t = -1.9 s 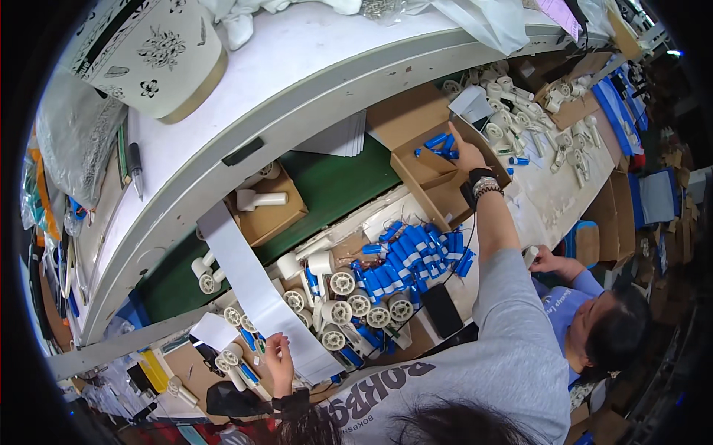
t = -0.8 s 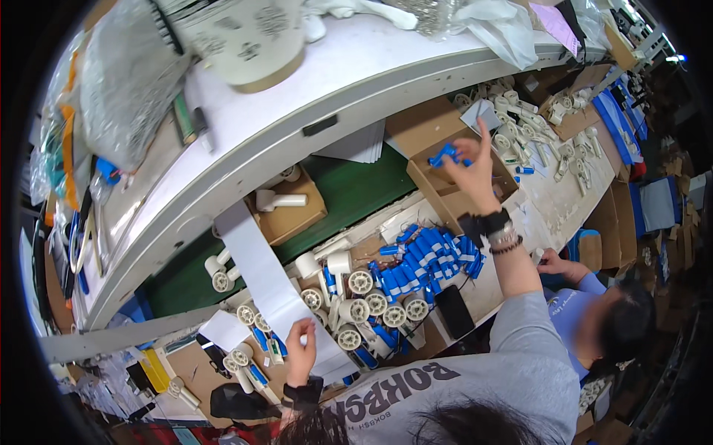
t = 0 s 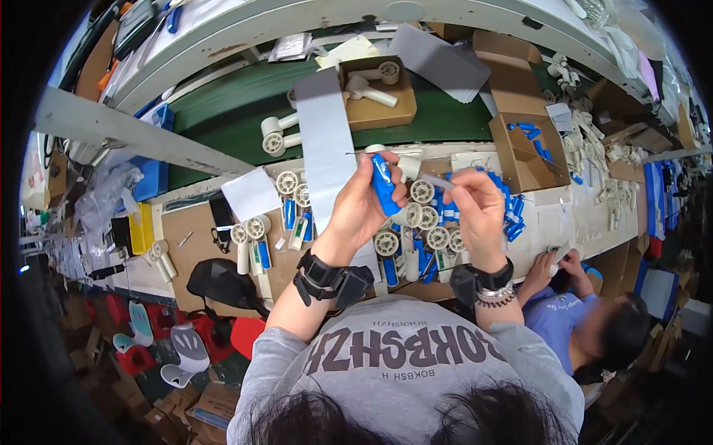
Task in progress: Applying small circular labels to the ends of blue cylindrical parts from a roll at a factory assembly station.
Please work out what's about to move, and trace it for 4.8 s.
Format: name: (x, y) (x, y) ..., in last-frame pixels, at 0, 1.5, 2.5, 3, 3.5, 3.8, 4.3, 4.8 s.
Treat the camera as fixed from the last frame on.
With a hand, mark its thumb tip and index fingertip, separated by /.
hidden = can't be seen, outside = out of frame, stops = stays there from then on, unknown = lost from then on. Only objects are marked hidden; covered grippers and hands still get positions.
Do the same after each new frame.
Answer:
blue cylindrical battery with wires: (383, 186) (389, 188) (389, 192) (387, 191) (373, 185) (369, 194) (383, 196) (449, 204)
small white adhesive label: (436, 181) (396, 214) (395, 218) (395, 220) (392, 210) (392, 209) (405, 211) hidden
left hand: (364, 158)/(395, 155) (374, 164)/(396, 161) (376, 168)/(393, 166) (373, 166)/(394, 168) (352, 166)/(371, 156) (356, 186)/(369, 173) (379, 182)/(386, 177) (421, 213)/(422, 203)
right hand: (447, 192)/(452, 175) (411, 205)/(412, 202) (407, 209)/(414, 203) (406, 206)/(414, 200) (397, 212)/(405, 202) (390, 214)/(399, 200) (393, 214)/(407, 194) (450, 223)/(453, 218)

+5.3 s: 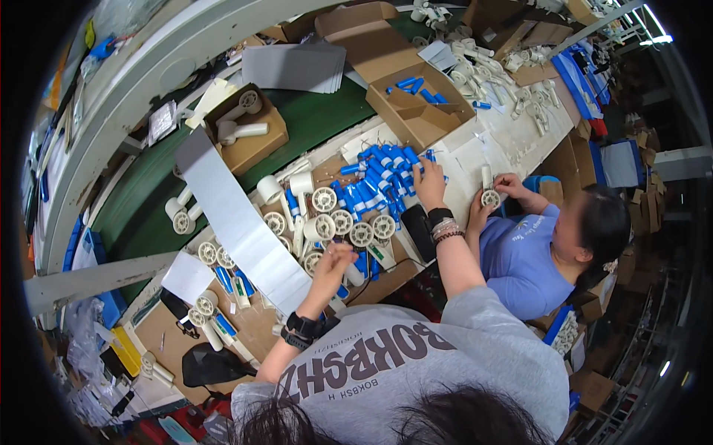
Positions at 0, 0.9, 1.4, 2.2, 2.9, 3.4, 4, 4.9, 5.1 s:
brown cardboard divider: (417, 112) (417, 112) (417, 112) (416, 104) (412, 72) (326, 153) (316, 177) (296, 188) (286, 207)
bunch of blue batteries: hidden (427, 102) (434, 87) (425, 103) (446, 88) (400, 119) (432, 103) (397, 98) (397, 99)
left hand: (347, 255)/(350, 248) (314, 232)/(318, 231) (310, 227)/(315, 227) (304, 225)/(308, 224) (334, 179)/(332, 162) (316, 151)/(319, 148) (311, 176)/(308, 167) (292, 189)/(287, 179) (284, 205)/(277, 195)
right hand: (416, 166)/(422, 158) (433, 105)/(437, 99) (435, 96)/(437, 85) (430, 108)/(431, 99) (429, 94)/(437, 91) (387, 129)/(388, 125) (433, 110)/(437, 105) (406, 102)/(403, 95) (406, 104)/(404, 94)

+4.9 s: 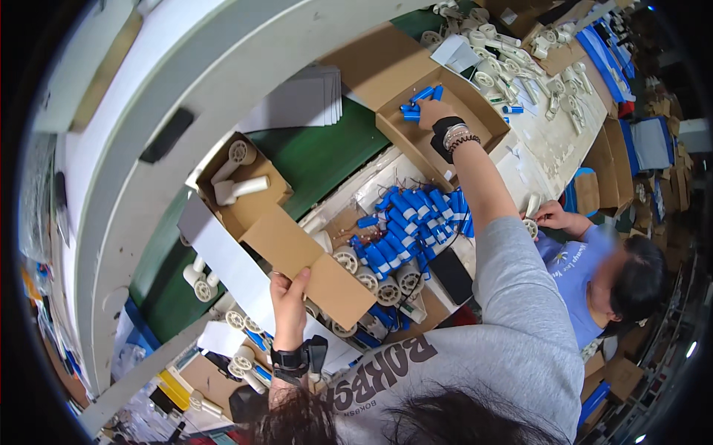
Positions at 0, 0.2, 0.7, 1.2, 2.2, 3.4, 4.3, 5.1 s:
brown cardboard divider: (309, 265) (303, 284) (299, 300) (253, 334) (246, 398) (281, 386) (272, 375) (235, 338)
bunch of blue batteries: (413, 112) (413, 113) (415, 120) (423, 113) (329, 322) (289, 359) (296, 363) (296, 363)
left hand: (304, 271)/(296, 256) (299, 288)/(290, 274) (294, 307)/(284, 291) (250, 340)/(243, 330) (234, 403)/(232, 397) (279, 391)/(276, 382) (265, 380)/(260, 373) (256, 349)/(251, 343)
right hand: (424, 118)/(419, 107) (425, 120)/(420, 105) (423, 127)/(416, 110) (425, 126)/(425, 105) (332, 334)/(326, 306) (294, 355)/(286, 345) (425, 105)/(432, 97) (416, 99)/(428, 90)

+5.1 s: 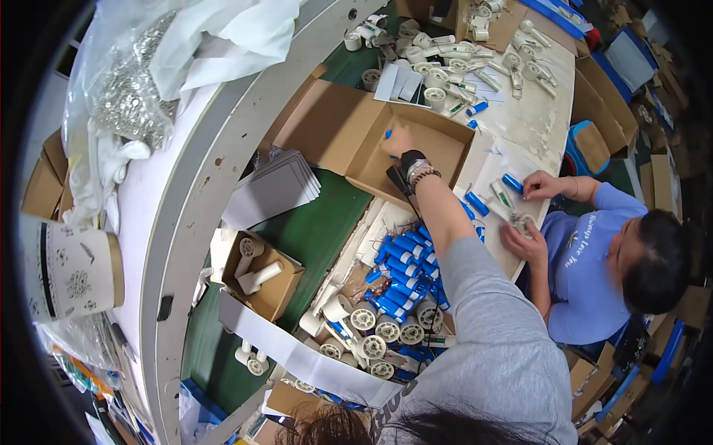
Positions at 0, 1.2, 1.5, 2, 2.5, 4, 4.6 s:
brown cardboard divider: (293, 400) (451, 149) (409, 134) (410, 161) stops
blue cylindrical battery with wires: (389, 135) (451, 218) (444, 165) (386, 273) (353, 416) (355, 439) outside
blue cylindrical battery with wires: hidden hidden hidden hidden hidden (372, 408) (357, 423)
left hand: (314, 407)/(309, 402) (335, 405)/(331, 395) (340, 403)/(337, 395) (346, 395)/(335, 384) (368, 409)/(343, 393) (358, 430)/(359, 427) (333, 444)/(338, 440)
right hand: (384, 141)/(392, 127) (438, 178)/(443, 185) (426, 134)/(431, 131) (368, 277)/(364, 272) (342, 423)/(333, 407) (376, 407)/(371, 400) (363, 421)/(359, 416)

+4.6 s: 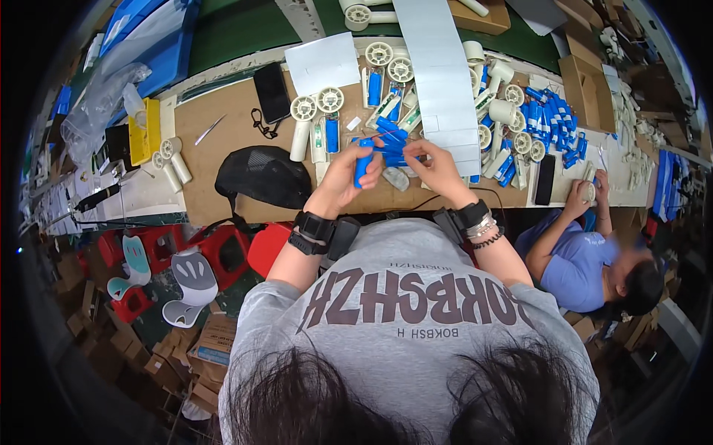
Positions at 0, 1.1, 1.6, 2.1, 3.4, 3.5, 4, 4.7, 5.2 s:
blue cylindrical battery with wires: (363, 164) (411, 122) (421, 117) (416, 118) (424, 98) (433, 98) (458, 105) (465, 109) (464, 111)
long white label sheet: (439, 80) (438, 72) (442, 67) (438, 59) (432, 48) stops
small white adhesive label: hidden hidden hidden (434, 117) (466, 117) (469, 125) (477, 156) (463, 149) (461, 150)
left hand: (368, 147)/(380, 148) (427, 117)/(423, 121) (440, 116)/(435, 120) (434, 107)/(431, 113) (404, 63)/(432, 72) (408, 58)/(443, 67) (422, 53)/(476, 64) (442, 66)/(484, 77) (441, 66)/(484, 80)
right hand: (409, 160)/(407, 153) (459, 134)/(465, 115) (455, 129)/(451, 112) (448, 122)/(446, 111) (483, 118)/(477, 112) (491, 125)/(485, 113) (502, 159)/(529, 137) (483, 151)/(511, 139) (480, 148)/(508, 140)

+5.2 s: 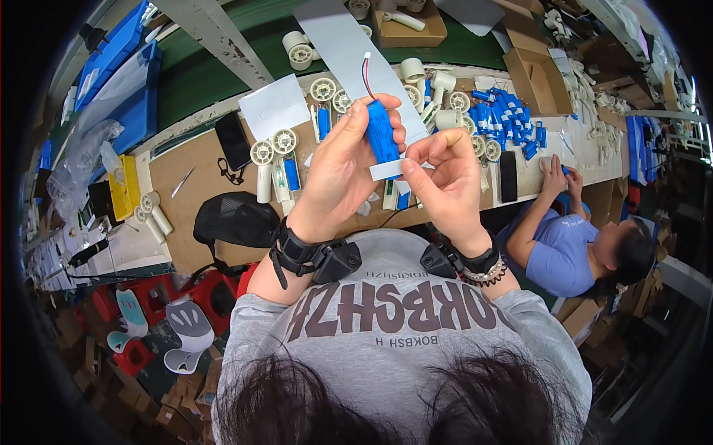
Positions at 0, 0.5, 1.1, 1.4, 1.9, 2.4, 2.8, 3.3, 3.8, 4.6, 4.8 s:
blue cylindrical battery with wires: (381, 135) (382, 134) (380, 124) (377, 124) (388, 133) (389, 141) (387, 142) (380, 137) (392, 135) (388, 144) (409, 140)
small white adhesive label: (387, 170) (386, 170) (393, 152) (393, 150) (411, 159) (420, 159) (416, 160) (410, 153) (409, 152) (401, 159) (419, 152)
left hand: (351, 100)/(396, 101) (354, 102)/(395, 103) (345, 97)/(383, 93) (337, 98)/(376, 89) (338, 128)/(381, 103) (351, 150)/(391, 115) (359, 151)/(389, 117) (366, 147)/(386, 114) (384, 120)/(392, 113) (396, 129)/(394, 126) (402, 128)/(397, 117)
right hand: (405, 165)/(431, 151) (402, 167)/(427, 159) (424, 150)/(435, 134) (418, 173)/(413, 155) (403, 170)/(410, 154) (400, 175)/(415, 150) (407, 167)/(410, 141) (389, 160)/(402, 134) (392, 155)/(403, 133) (393, 164)/(394, 148) (423, 153)/(426, 144)

